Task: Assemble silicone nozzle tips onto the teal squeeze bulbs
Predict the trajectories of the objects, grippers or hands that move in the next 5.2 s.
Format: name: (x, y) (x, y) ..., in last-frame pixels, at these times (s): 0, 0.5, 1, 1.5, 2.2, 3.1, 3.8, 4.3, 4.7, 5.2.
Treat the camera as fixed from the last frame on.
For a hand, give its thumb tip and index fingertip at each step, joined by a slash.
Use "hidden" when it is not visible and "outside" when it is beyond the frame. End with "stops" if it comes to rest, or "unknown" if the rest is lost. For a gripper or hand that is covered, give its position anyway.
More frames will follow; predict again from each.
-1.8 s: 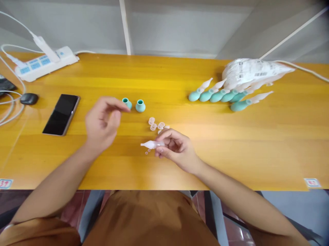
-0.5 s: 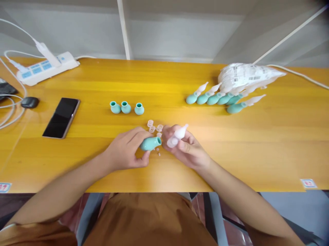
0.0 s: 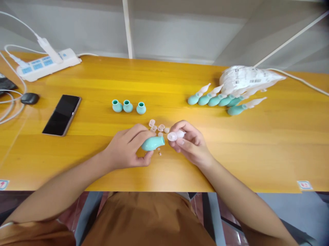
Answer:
teal squeeze bulb: (153, 143) (149, 140) (148, 139) (150, 140) (150, 143) (149, 144) (149, 142) (152, 144) (154, 147) (165, 143)
white nozzle with clear base: (176, 136) (165, 141) (163, 141) (167, 143) (167, 145) (169, 142) (166, 144) (174, 141) (175, 144) (186, 137)
left hand: (150, 148)/(157, 137) (149, 143)/(152, 136) (157, 142)/(153, 138) (158, 146)/(155, 137) (158, 151)/(159, 142) (157, 149)/(154, 140) (161, 148)/(153, 142) (159, 149)/(158, 139) (157, 149)/(159, 141) (159, 153)/(157, 140)
right hand: (175, 140)/(173, 134) (167, 146)/(166, 146) (168, 146)/(163, 146) (165, 148)/(164, 144) (164, 150)/(164, 145) (164, 145)/(168, 143) (163, 150)/(166, 150) (165, 148)/(166, 139) (163, 153)/(164, 141) (164, 148)/(164, 136)

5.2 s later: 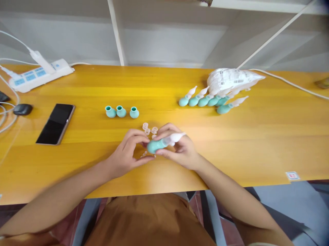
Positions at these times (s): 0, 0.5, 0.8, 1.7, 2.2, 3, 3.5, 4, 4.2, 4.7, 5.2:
teal squeeze bulb: (156, 146) (231, 94) (221, 103) (213, 108) stops
white nozzle with clear base: (174, 139) (259, 90) (241, 97) (228, 99) stops
white silicone nozzle tip: hidden (170, 139) (170, 139) (170, 139) (170, 139) (170, 139) (170, 139) (170, 139) (168, 140) (163, 138) (153, 146)
tiny translucent valve: hidden hidden hidden hidden hidden (144, 154) (144, 154) (144, 154) (145, 154) (146, 151) (147, 147)
left hand: (153, 155)/(150, 143) (149, 154)/(155, 145) (149, 155)/(155, 150) (149, 159)/(153, 160) (149, 159)/(152, 160) (129, 130)/(129, 137) (108, 112)/(111, 103) (148, 160)/(149, 152) (145, 154)/(146, 153) (144, 152)/(151, 152) (152, 151)/(148, 147)
right hand: (157, 150)/(156, 139) (236, 98)/(251, 91) (232, 101)/(238, 96) (221, 102)/(230, 101) (225, 99)/(234, 96) (176, 121)/(169, 124) (169, 128)/(168, 129) (166, 144)/(171, 141) (164, 145)/(168, 142) (160, 144)/(164, 139) (155, 152)/(157, 145)

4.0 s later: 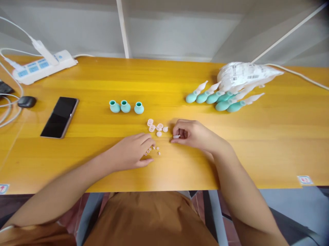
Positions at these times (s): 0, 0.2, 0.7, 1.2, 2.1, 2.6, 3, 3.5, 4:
white silicone nozzle tip: (176, 137) (174, 138) (170, 135) (159, 143) (156, 144) (158, 142) (159, 142) (162, 138) (161, 139)
tiny translucent valve: (148, 152) (149, 150) (150, 148) (153, 144) hidden hidden hidden hidden hidden
left hand: (151, 157)/(153, 149) (149, 150)/(150, 149) (148, 149)/(155, 149) (157, 148)/(153, 144) (155, 149)/(157, 148) (154, 146)/(157, 146) (154, 146)/(159, 144) (156, 148)/(162, 143) (155, 149)/(163, 145)
right hand: (171, 141)/(176, 139) (169, 142)/(173, 140) (165, 141)/(169, 136) (160, 150)/(163, 142) (157, 150)/(159, 143) (159, 147)/(161, 141) (160, 147)/(162, 141) (164, 142)/(165, 136) (164, 143)/(164, 137)

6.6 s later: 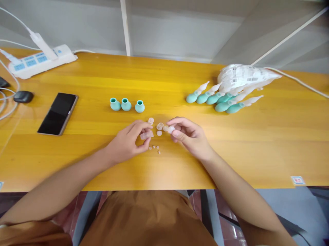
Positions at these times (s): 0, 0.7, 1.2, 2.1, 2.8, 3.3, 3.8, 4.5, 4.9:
white silicone nozzle tip: (171, 130) (160, 136) (161, 137) (157, 138) (158, 142) stops
clear plastic connector: (147, 135) (150, 136) (150, 137) (149, 130) (148, 131) (149, 131) (148, 132) (155, 140) (154, 144)
tiny translucent valve: (158, 148) (158, 148) (158, 148) (158, 148) (158, 148) (157, 147) (157, 148) (164, 143) (159, 144)
left hand: (147, 136)/(153, 131) (154, 140)/(154, 137) (155, 141)/(154, 136) (152, 132)/(153, 129) (152, 132)/(152, 131) (151, 134)/(153, 132) (150, 134)/(153, 133) (160, 140)/(159, 140) (161, 143)/(161, 141)
right hand: (172, 133)/(168, 126) (164, 140)/(163, 138) (164, 139)/(164, 138) (162, 141)/(156, 142) (160, 151)/(158, 149) (161, 150)/(157, 149) (161, 150)/(158, 148) (165, 145)/(166, 143) (160, 148)/(161, 145)

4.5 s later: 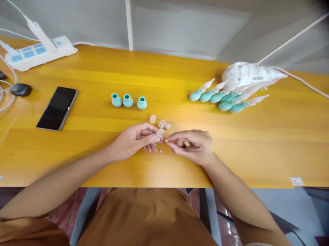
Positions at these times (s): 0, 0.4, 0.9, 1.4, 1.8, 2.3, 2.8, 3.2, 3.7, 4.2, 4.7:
white silicone nozzle tip: (160, 139) (160, 139) (160, 139) (160, 139) (160, 139) (160, 139) (160, 139) (160, 139) (169, 129) (165, 134) (163, 137)
clear plastic connector: (158, 137) (156, 142) (157, 143) (158, 144) (158, 144) (158, 145) (156, 138) (153, 133) (153, 130) (153, 133) (155, 137)
left hand: (162, 137)/(161, 137) (164, 141)/(163, 139) (165, 140)/(162, 139) (167, 139)/(161, 140) (166, 137)/(157, 141) (166, 138)/(156, 142) (161, 132)/(156, 133) (156, 130)/(157, 128) (159, 133)/(155, 130) (161, 137)/(158, 133) (162, 136)/(157, 137)
right hand: (167, 142)/(168, 141) (162, 145)/(163, 142) (161, 146)/(162, 142) (163, 146)/(162, 143) (164, 145)/(160, 137) (165, 146)/(162, 144) (170, 139)/(163, 131) (163, 145)/(161, 139) (174, 132)/(171, 130) (171, 135)/(168, 134) (169, 139)/(168, 143)

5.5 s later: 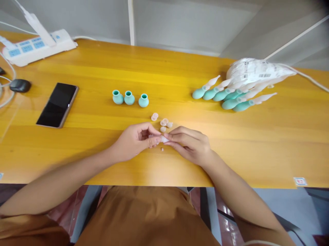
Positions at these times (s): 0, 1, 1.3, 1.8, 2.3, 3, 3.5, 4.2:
teal squeeze bulb: (118, 98) (118, 98) (118, 98) (118, 98) (116, 97) (139, 117) (146, 130) (147, 131)
white silicone nozzle tip: (164, 139) (165, 140) (167, 139) (181, 128) (186, 119) (186, 121) (172, 132) (172, 133)
clear plastic connector: (156, 139) (155, 140) (155, 138) (171, 129) (182, 122) (176, 122) (162, 131) (163, 133)
left hand: (166, 140)/(158, 140) (162, 144)/(160, 144) (162, 142)/(161, 141) (122, 103)/(121, 99) (124, 101)/(113, 87) (146, 120)/(149, 111) (153, 134)/(155, 128) (154, 134)/(154, 128)
right hand: (165, 144)/(163, 140) (166, 145)/(165, 143) (163, 145)/(164, 137) (184, 130)/(177, 125) (190, 120)/(182, 115) (190, 122)/(182, 118) (171, 138)/(171, 132) (174, 139)/(167, 138)

